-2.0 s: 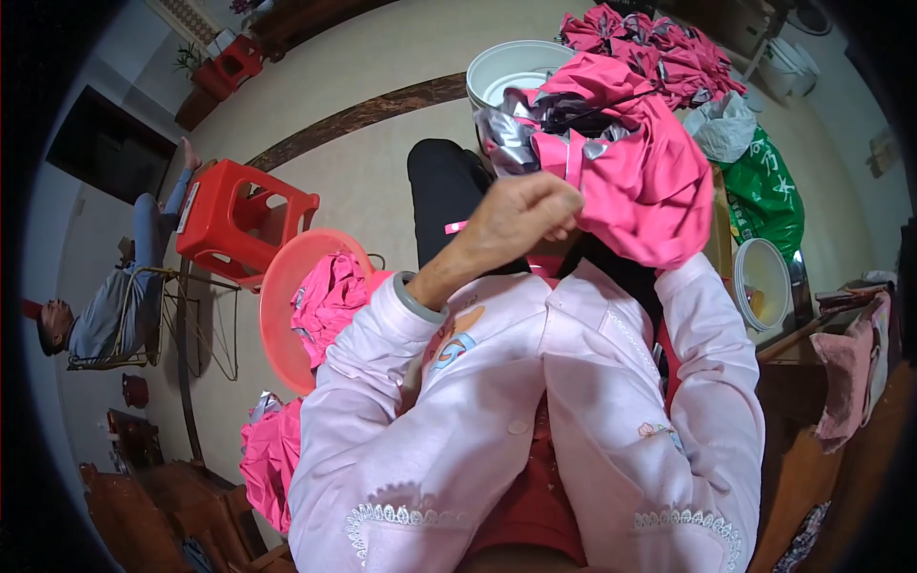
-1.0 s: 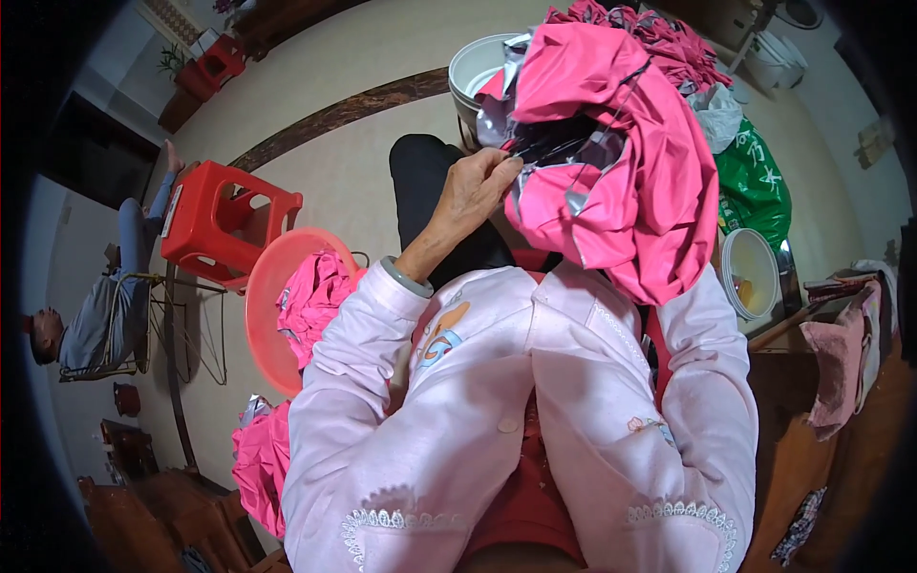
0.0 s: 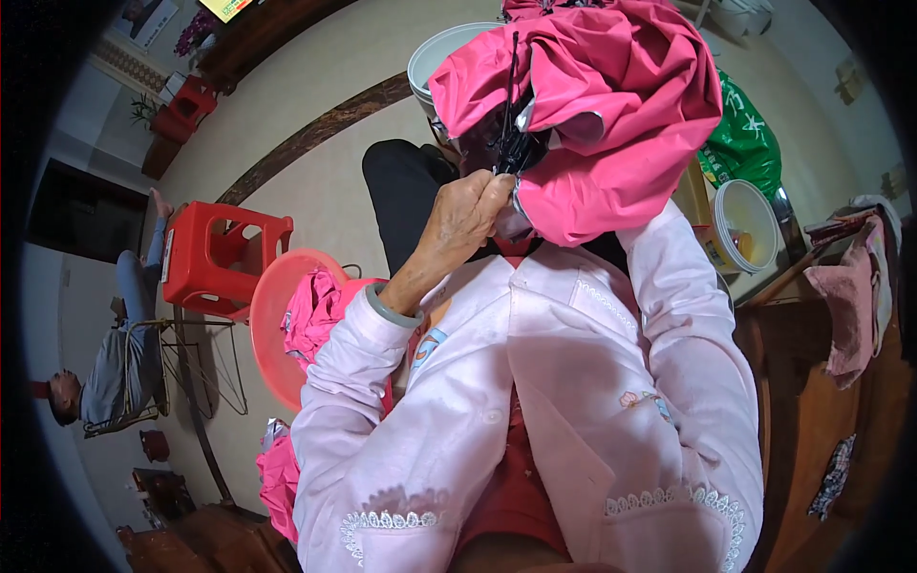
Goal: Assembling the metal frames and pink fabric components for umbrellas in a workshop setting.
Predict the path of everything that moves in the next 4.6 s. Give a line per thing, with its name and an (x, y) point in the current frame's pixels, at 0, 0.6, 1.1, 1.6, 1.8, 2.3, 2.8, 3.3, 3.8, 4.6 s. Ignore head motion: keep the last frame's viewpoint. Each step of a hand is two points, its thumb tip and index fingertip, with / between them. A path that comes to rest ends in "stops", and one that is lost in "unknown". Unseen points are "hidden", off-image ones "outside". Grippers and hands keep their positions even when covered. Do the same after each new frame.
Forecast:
pink umbrella with silver lining: (580, 115) (629, 100) (545, 61) (509, 72) (507, 72) (505, 69) (573, 68) (522, 23) (521, 46) (527, 33)
left hand: (509, 182)/(502, 209) (489, 250)/(488, 263) (460, 198)/(466, 201) (452, 204)/(459, 207) (456, 206)/(462, 207) (455, 206)/(461, 205) (443, 201)/(447, 191) (473, 181)/(485, 195) (462, 172)/(459, 161) (465, 159)/(476, 167)

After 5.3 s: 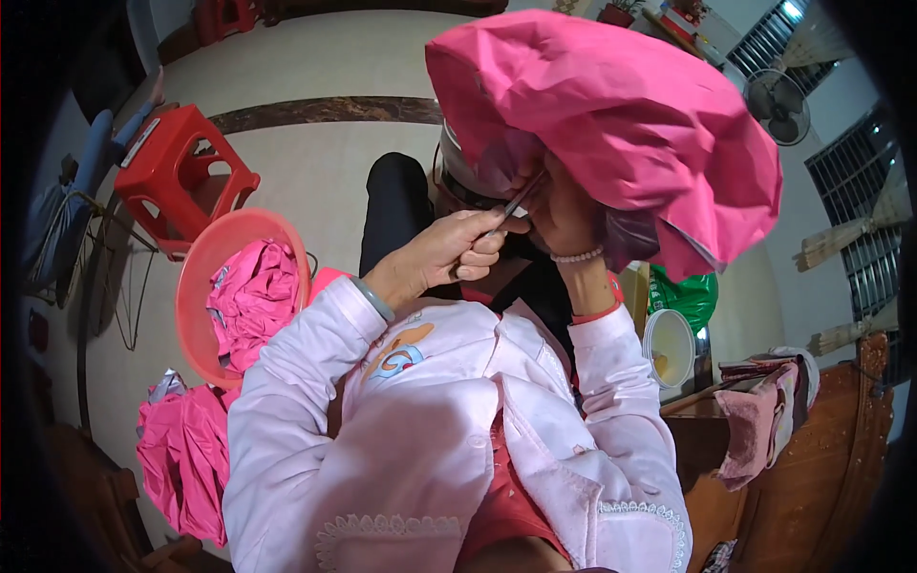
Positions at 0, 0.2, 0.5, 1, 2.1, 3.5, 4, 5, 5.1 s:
pink umbrella with silver lining: (602, 132) (559, 153) (579, 86) (637, 60) (685, 22) (713, 93) (730, 77) (526, 116) (519, 123)
left hand: (495, 209)/(518, 228) (495, 215)/(509, 236) (507, 203)/(523, 221) (538, 225)/(551, 246) (561, 241)/(568, 261) (524, 298)/(532, 315) (545, 296)/(559, 303) (480, 259)/(494, 262) (479, 256)/(492, 261)
right hand: (545, 153)/(525, 157) (530, 157)/(516, 160) (535, 131)/(519, 141) (625, 67)/(606, 67) (653, 31)/(640, 35) (708, 73)/(697, 73) (684, 116)/(694, 98) (503, 152)/(499, 140) (477, 223)/(475, 206)

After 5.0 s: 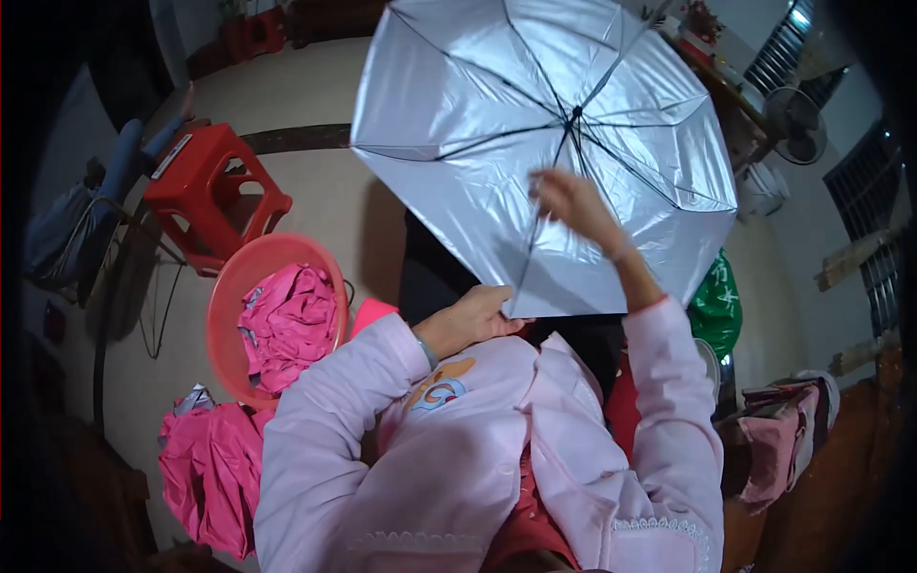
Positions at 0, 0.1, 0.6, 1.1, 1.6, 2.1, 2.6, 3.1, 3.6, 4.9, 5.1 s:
pink umbrella with silver lining: (562, 150) (555, 158) (558, 160) (563, 160) (567, 163) (568, 166) (573, 169) (561, 165) (549, 161) (558, 168) (557, 167)
left hand: (516, 292)/(529, 295) (515, 289)/(527, 294) (506, 283)/(509, 293) (503, 285)/(504, 294) (478, 256)/(484, 260) (481, 255)/(482, 259) unknown
right hand: (541, 188)/(537, 176) (516, 258)/(514, 241) (514, 313)/(516, 303) (511, 314)/(512, 301) (518, 302)/(521, 294) (520, 301)/(521, 290) (523, 298)/(524, 291) (551, 301)/(552, 294) stops

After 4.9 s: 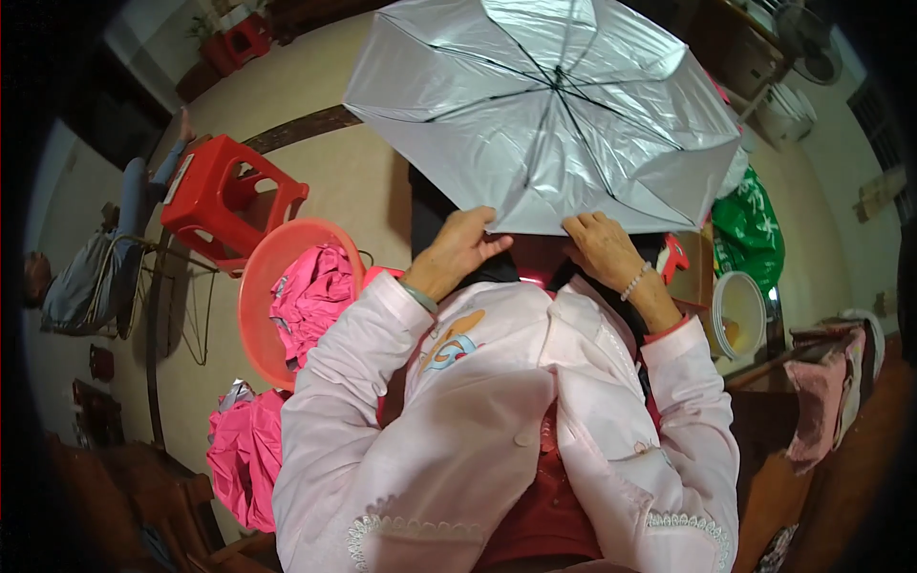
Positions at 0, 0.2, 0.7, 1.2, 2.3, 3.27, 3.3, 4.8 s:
left hand: (497, 210)/(498, 210) (476, 201)/(481, 199) (520, 211)/(519, 183) (531, 245)/(538, 228) (529, 245)/(530, 239) (579, 250)/(587, 241) (588, 249)/(597, 240) (516, 216)/(510, 219)
right hand: (574, 246)/(575, 231) (571, 240)/(575, 228) (565, 247)/(571, 236) (625, 216)/(632, 209) (604, 230)/(603, 224) (665, 196)/(669, 197) (661, 195)/(666, 197) (659, 203)/(658, 202)

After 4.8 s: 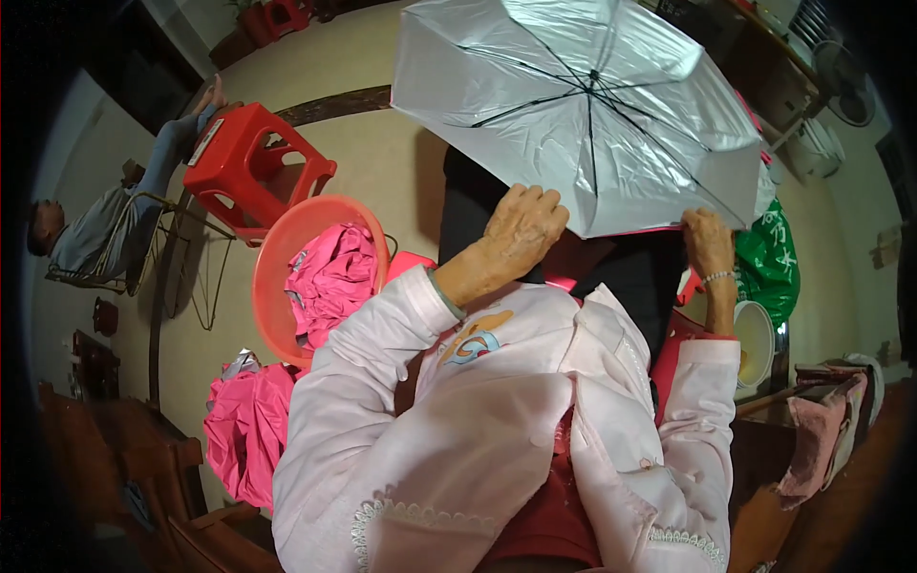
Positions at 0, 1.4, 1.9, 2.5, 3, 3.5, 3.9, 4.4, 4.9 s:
pink umbrella with silver lining: (585, 103) (583, 141) (577, 122) (573, 136) (575, 137) (565, 117) (561, 106) (563, 122) (550, 159)
left hand: (552, 219)/(546, 222) (567, 225)/(571, 218) (592, 229)/(601, 226) (579, 232)/(565, 227) (580, 227)/(564, 221) (580, 230)/(565, 220) (558, 203)/(542, 194) (522, 216)/(523, 203) (536, 246)/(536, 234)
right hand: (689, 226)/(689, 225) (601, 247)/(599, 235) (607, 246)/(613, 240) (623, 248)/(622, 241) (623, 249)/(621, 240) (626, 253)/(624, 246) (661, 238)/(659, 233) (693, 218)/(692, 211) (559, 233)/(550, 223)

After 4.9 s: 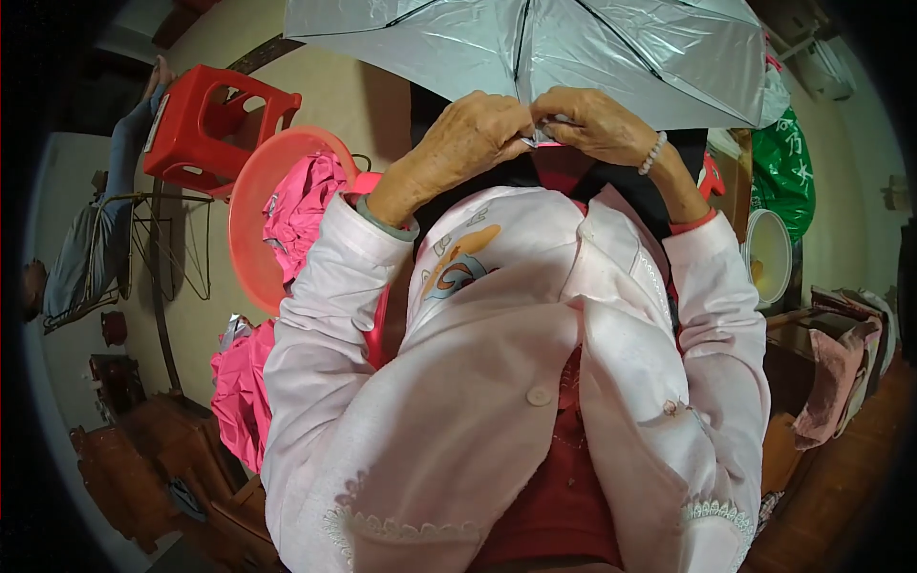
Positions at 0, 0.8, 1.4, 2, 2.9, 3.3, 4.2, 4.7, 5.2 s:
pink umbrella with silver lining: (530, 43) (536, 43) (550, 25) outside outside outside stops
left hand: (525, 145)/(522, 131) (508, 135)/(499, 124) (502, 124)/(495, 114) (493, 122)/(492, 115) (486, 125)/(489, 116) (482, 122)/(487, 113) (480, 125)/(486, 115) (484, 125)/(488, 114) (471, 134)/(473, 121)
right hand: (551, 127)/(539, 117) (538, 124)/(535, 116) (550, 120)/(555, 114) (585, 140)/(581, 133) (584, 143)/(586, 136) (553, 169)/(557, 150) (588, 159)/(581, 137) (592, 157)/(591, 140) (707, 141)/(711, 133)

